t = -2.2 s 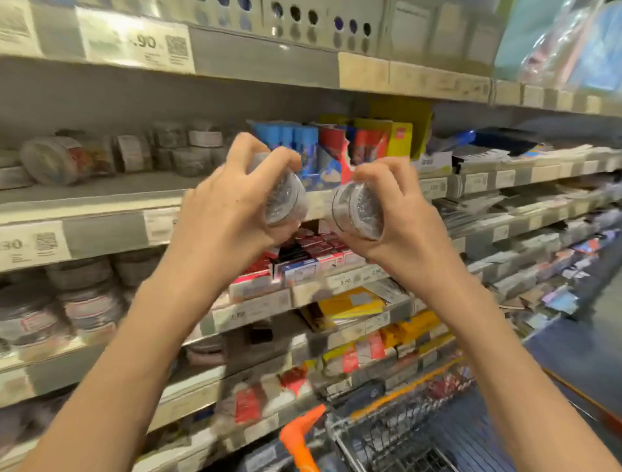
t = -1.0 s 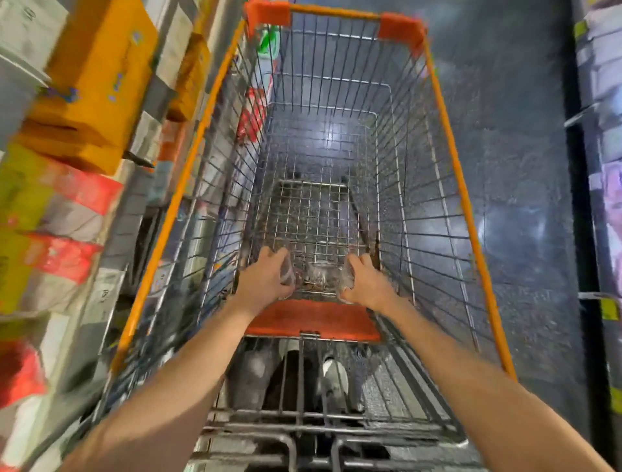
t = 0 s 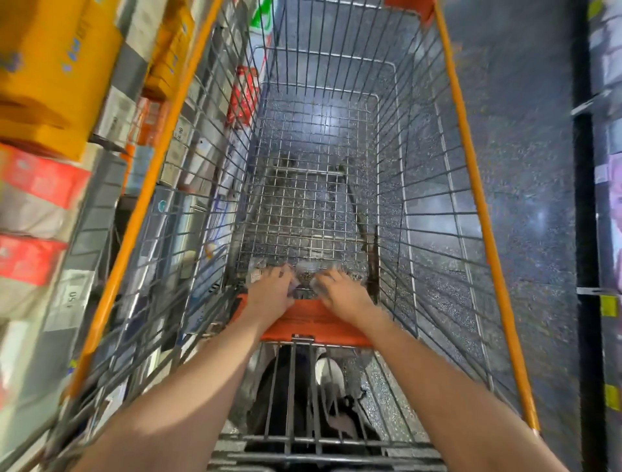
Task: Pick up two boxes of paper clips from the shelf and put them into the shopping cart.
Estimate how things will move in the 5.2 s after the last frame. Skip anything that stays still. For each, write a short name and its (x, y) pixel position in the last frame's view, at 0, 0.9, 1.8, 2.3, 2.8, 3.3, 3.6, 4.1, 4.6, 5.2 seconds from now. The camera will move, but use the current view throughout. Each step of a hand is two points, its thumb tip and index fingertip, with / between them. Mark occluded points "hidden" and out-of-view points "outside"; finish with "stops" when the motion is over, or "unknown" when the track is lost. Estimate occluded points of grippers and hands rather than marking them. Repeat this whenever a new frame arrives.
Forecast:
left hand: (294, 297)/(292, 266) (201, 342)/(168, 246) unknown
right hand: (316, 293)/(316, 274) (237, 346)/(192, 243) unknown

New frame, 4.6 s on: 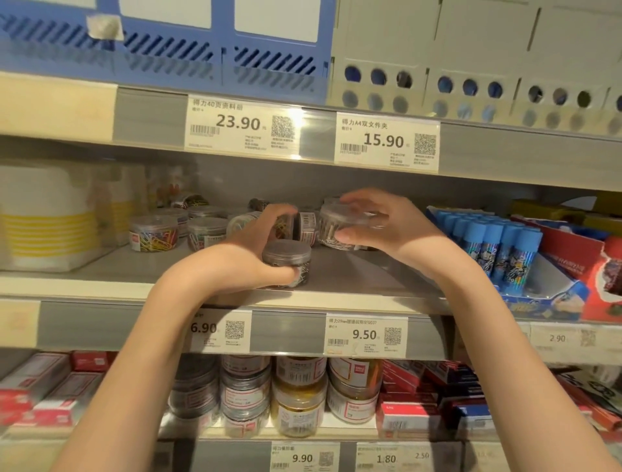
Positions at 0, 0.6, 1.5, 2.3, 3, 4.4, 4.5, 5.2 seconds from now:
clear tub of silver paper clips: (287, 263) (287, 270) (278, 268) (263, 263) (248, 267) stops
clear tub of silver paper clips: (344, 225) (289, 231) (278, 230) (260, 226) (244, 228) (244, 228) (244, 227) (260, 233)
clear tub of silver paper clips: (338, 212) (338, 212) (338, 213) (312, 250) (301, 261) stops
left hand: (302, 269)/(305, 207) (307, 252)/(293, 210) (296, 252)/(275, 213) (279, 240)/(252, 210) (273, 248)/(242, 211) (273, 247)/(243, 209) (276, 247)/(244, 208) (265, 280)/(287, 224)
right hand: (332, 233)/(334, 199) (322, 245)/(320, 201) (331, 222)/(338, 204) (313, 259)/(308, 222) (308, 235)/(308, 202) (295, 253)/(283, 219) (292, 259)/(285, 221) (288, 265)/(278, 223)

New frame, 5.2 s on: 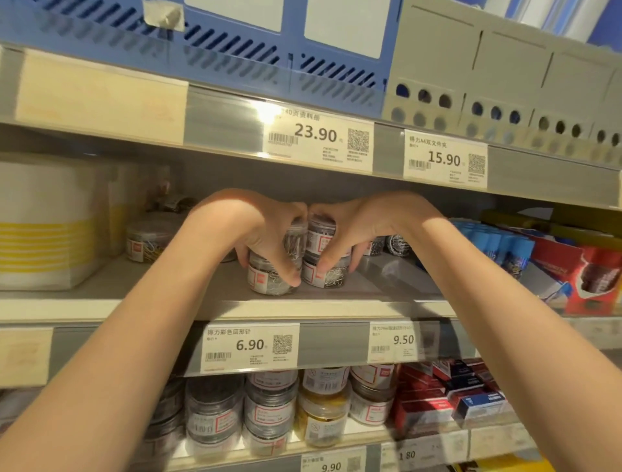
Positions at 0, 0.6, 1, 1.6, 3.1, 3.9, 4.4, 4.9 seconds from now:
clear tub of silver paper clips: (271, 275) (302, 261) (421, 284) outside outside hidden hidden hidden
clear tub of silver paper clips: (291, 241) (307, 238) (428, 260) outside outside hidden hidden hidden
clear tub of silver paper clips: (326, 271) (346, 263) (459, 285) outside outside hidden hidden hidden
clear tub of silver paper clips: (324, 236) (351, 241) (464, 268) outside outside hidden hidden hidden
left hand: (296, 290)/(306, 231) (313, 275)/(314, 222) (418, 300)/(455, 235) outside outside outside outside outside
right hand: (316, 274)/(296, 230) (337, 271)/(339, 214) (462, 302)/(449, 238) outside outside outside outside outside

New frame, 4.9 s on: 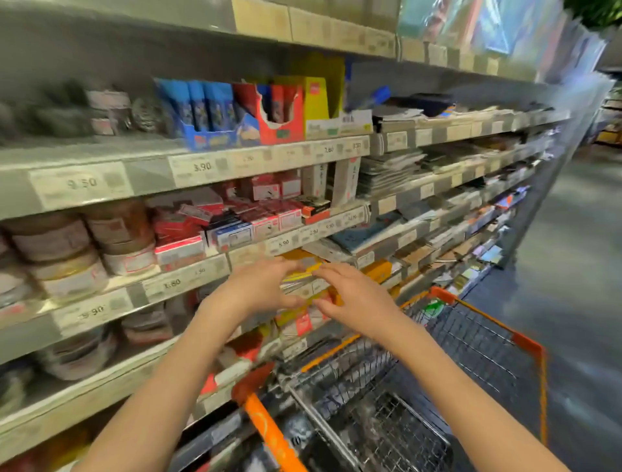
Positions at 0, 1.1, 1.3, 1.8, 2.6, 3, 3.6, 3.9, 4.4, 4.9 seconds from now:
left hand: (306, 300)/(308, 266) outside outside outside outside outside outside outside outside outside
right hand: (309, 297)/(307, 265) outside outside outside outside outside outside outside (30, 100)/(22, 92) (56, 126)/(27, 115)

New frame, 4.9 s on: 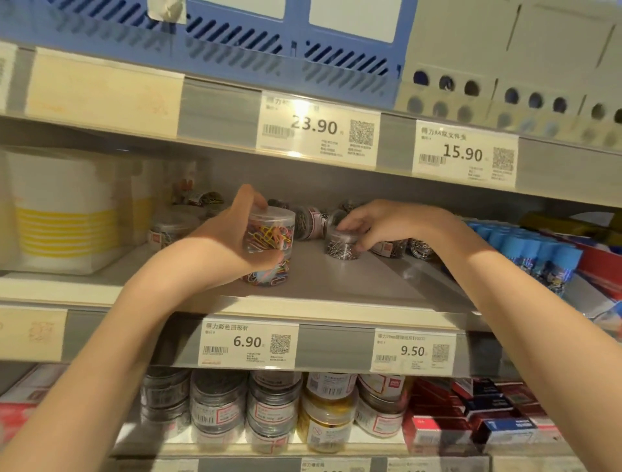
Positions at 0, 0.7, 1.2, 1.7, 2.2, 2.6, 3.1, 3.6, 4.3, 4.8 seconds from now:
clear tub of colored paper clips: (267, 268) (284, 270) (280, 270) (280, 270) (280, 269) (277, 266) (276, 266) (271, 269) (285, 251) (341, 340)
clear tub of colored paper clips: (269, 230) (274, 230) (272, 231) (273, 230) (275, 230) (278, 229) (280, 231) (279, 234) (293, 229) (353, 300)
clear tub of silver paper clips: (343, 242) (338, 260) (338, 260) (338, 260) (338, 260) (337, 262) (338, 261) (342, 264) (340, 247) (449, 321)
clear tub of silver paper clips: hidden (393, 219) (392, 220) (342, 225) (338, 228) (338, 229) (339, 230) (342, 229) (356, 245) (484, 324)
left hand: (286, 249)/(271, 208) (291, 248)/(273, 204) (289, 247)/(272, 204) (291, 247)/(276, 204) (293, 254)/(273, 212) (285, 265)/(295, 217) (284, 276)/(293, 238) (284, 270)/(285, 225) (301, 257)/(304, 225) (365, 331)/(402, 258)
right hand: (358, 250)/(336, 234) (386, 227)/(382, 205) (380, 228)/(390, 204) (334, 233)/(328, 199) (334, 243)/(311, 208) (324, 257)/(310, 217) (327, 265)/(311, 233) (334, 260)/(329, 226) (338, 266)/(330, 218) (445, 353)/(455, 282)

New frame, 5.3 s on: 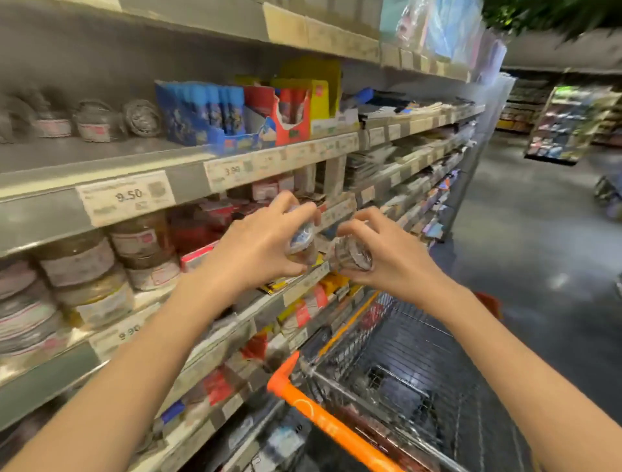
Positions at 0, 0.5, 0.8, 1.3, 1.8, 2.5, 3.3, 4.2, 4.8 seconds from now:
clear tub of colored paper clips: (302, 252) (386, 325) (389, 362) (383, 404) (374, 412) (377, 402) hidden hidden hidden
clear tub of colored paper clips: (300, 234) (385, 315) (386, 353) (381, 397) (368, 405) hidden hidden hidden hidden
clear tub of silver paper clips: (341, 255) (423, 330) (426, 373) (403, 412) (388, 424) (390, 422) hidden hidden hidden
clear tub of silver paper clips: (356, 253) (429, 328) (430, 369) (407, 408) (394, 423) hidden hidden hidden hidden
left hand: (310, 265)/(317, 220) (388, 335)/(392, 308) (383, 364)/(389, 346) (386, 409)/(383, 391) (372, 417)/(370, 397) (376, 404)/(375, 386) (384, 332)/(384, 314) (277, 212)/(279, 182) (77, 154)/(70, 117)
right hand: (339, 269)/(337, 231) (420, 337)/(418, 310) (422, 379)/(422, 355) (400, 413)/(403, 398) (389, 433)/(394, 414) (393, 421)/(398, 401) (393, 341)/(393, 319) (274, 212)/(262, 179) (110, 136)/(96, 102)

